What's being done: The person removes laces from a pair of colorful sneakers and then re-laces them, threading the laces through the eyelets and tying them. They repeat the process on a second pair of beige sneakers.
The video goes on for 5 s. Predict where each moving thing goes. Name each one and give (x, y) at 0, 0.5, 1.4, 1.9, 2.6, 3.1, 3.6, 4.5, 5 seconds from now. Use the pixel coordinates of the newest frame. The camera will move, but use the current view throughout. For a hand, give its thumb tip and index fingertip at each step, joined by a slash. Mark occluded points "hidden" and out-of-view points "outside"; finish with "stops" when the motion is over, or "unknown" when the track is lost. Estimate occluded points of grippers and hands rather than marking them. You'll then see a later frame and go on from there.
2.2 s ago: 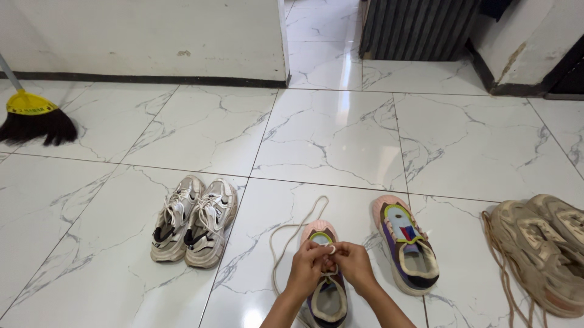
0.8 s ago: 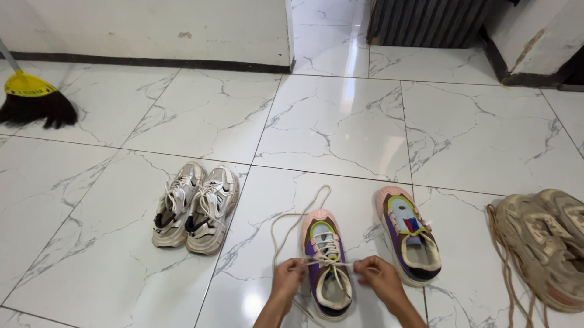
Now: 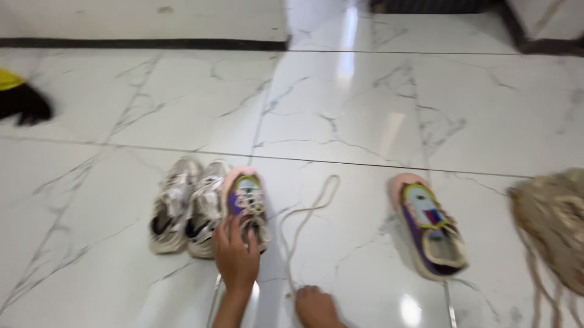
purple and pink sneaker: (428, 225) (428, 225) (428, 225) (428, 225) (369, 268) (367, 268) (366, 268) stops
off-white shoelace: (304, 215) (327, 229) (345, 198) (394, 222) (441, 229) (439, 230) (438, 230) (441, 226) (434, 233)
left hand: (251, 238)/(239, 223) (339, 245)/(351, 249) (333, 160)/(353, 168) (346, 198)/(352, 200) (383, 257)/(378, 257) (381, 261)/(378, 254) (383, 259)/(377, 256) (387, 240)/(383, 236) (328, 261)/(334, 258)
right hand: (299, 304)/(304, 299) (404, 279)/(408, 260) (404, 211)/(393, 216) (409, 229)/(400, 227) (394, 244)/(388, 240) (392, 246)/(391, 239) (389, 247)/(391, 242) (388, 267)/(391, 244) (580, 153)/(559, 152)

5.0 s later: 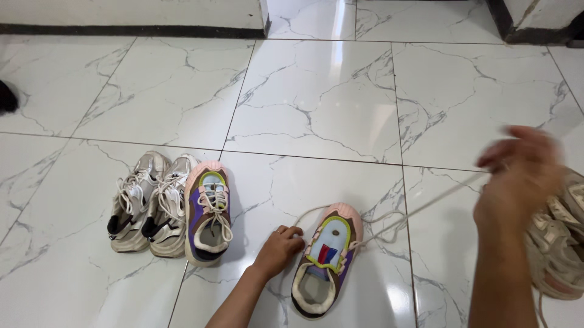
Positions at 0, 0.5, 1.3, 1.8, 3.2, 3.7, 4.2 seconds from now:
purple and pink sneaker: (328, 259) (338, 262) (357, 280) (358, 278) (358, 263) stops
off-white shoelace: (392, 221) (367, 219) (365, 216) (365, 216) (367, 210) (358, 210) (347, 206)
left hand: (296, 249)/(301, 246) (297, 219)/(301, 218) (325, 259)/(328, 258) (324, 266)/(327, 265) (328, 247)/(332, 255) (307, 211)/(309, 214) (357, 262)/(355, 240)
right hand: (529, 140)/(511, 139) (315, 248)/(320, 244) (339, 280)/(344, 272) (336, 282)/(340, 272) (334, 264)/(337, 262) (325, 278)/(330, 276) (368, 233)/(367, 236)

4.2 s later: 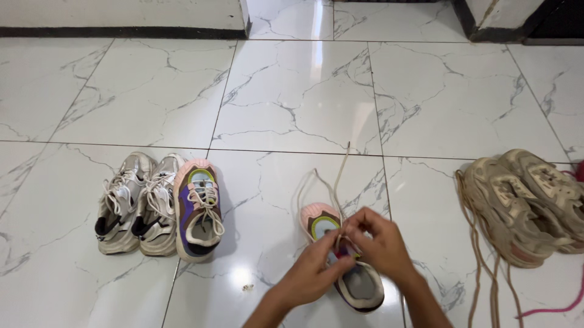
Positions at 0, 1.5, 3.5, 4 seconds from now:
purple and pink sneaker: (341, 256) (341, 256) (335, 266) (326, 262)
off-white shoelace: (332, 202) (326, 216) outside (354, 298)
left hand: (343, 253)/(341, 234) (341, 233)/(351, 241) (327, 225)/(329, 227) (332, 260)/(345, 257)
right hand: (352, 227)/(352, 230) (347, 233)/(342, 223) outside (367, 251)/(368, 237)

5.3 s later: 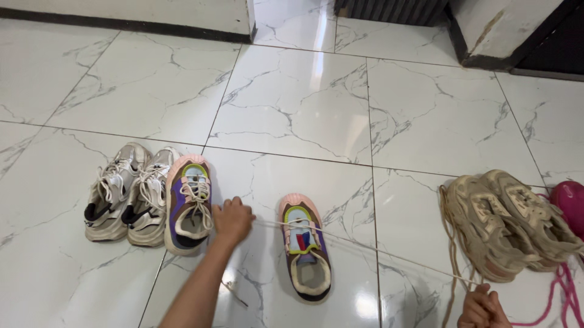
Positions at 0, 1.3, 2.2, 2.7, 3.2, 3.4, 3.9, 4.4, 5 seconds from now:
off-white shoelace: (324, 232) (315, 219) (315, 222) (315, 223) (318, 222) (322, 221) (306, 231) (286, 193) (289, 197)
left hand: (255, 215)/(248, 214) (316, 239)/(312, 232) (317, 236)/(313, 233) (316, 235)/(312, 237) (311, 235)/(305, 231) (311, 229)/(315, 234) (257, 242)/(255, 223) (260, 214)/(263, 219) (269, 230)/(275, 231)
right hand: (490, 283)/(487, 285) (325, 230)/(323, 229) (320, 232)/(315, 229) (322, 236)/(318, 233) (325, 240)/(334, 222) (325, 241)/(315, 235) (378, 263)/(393, 244) (304, 174)/(300, 179) (295, 203)/(300, 204)

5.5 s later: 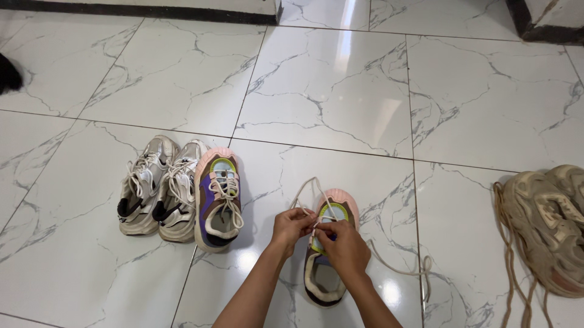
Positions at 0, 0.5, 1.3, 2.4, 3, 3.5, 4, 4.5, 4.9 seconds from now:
off-white shoelace: (326, 205) (326, 205) (328, 205) (326, 204) (324, 204) (424, 263) (340, 230) (356, 203) (331, 232)
left hand: (313, 215)/(313, 215) (316, 214)/(313, 216) (317, 216)/(314, 219) (312, 223)/(309, 222) (312, 219)/(313, 229) (357, 261)/(362, 258) (345, 180)/(360, 189) (359, 235)/(346, 216) (254, 198)/(261, 213)
right hand: (318, 232)/(321, 230) (316, 232)/(322, 228) (318, 231)/(324, 228) (317, 236)/(323, 234) (316, 233)/(321, 235) (532, 261)/(511, 268) (366, 234)/(374, 216) (369, 171)/(336, 195) (468, 207)/(465, 229)

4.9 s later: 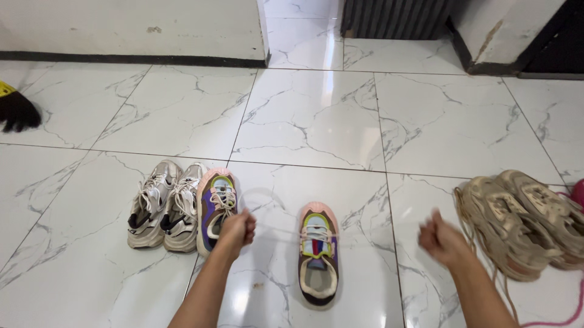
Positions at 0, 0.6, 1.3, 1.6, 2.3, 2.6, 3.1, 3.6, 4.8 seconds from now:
off-white shoelace: (317, 236) (319, 238) (324, 241) (324, 235) (324, 235) (323, 234) (322, 234) (330, 233) (315, 221)
left hand: (246, 209)/(252, 222) (270, 231)/(267, 231) (335, 253)/(330, 249) (333, 251)/(332, 248) (335, 254)/(331, 248) (336, 252)/(331, 247) (330, 256)/(327, 246) (328, 230)/(326, 224) (276, 258)/(279, 265)
right hand: (435, 206)/(434, 225) (412, 276)/(413, 261) (411, 259)/(404, 263) (353, 244)/(354, 241) (340, 246)/(342, 243) (338, 241)/(341, 252) (339, 242)/(338, 242) (344, 243)/(336, 235) (347, 184)/(344, 188)

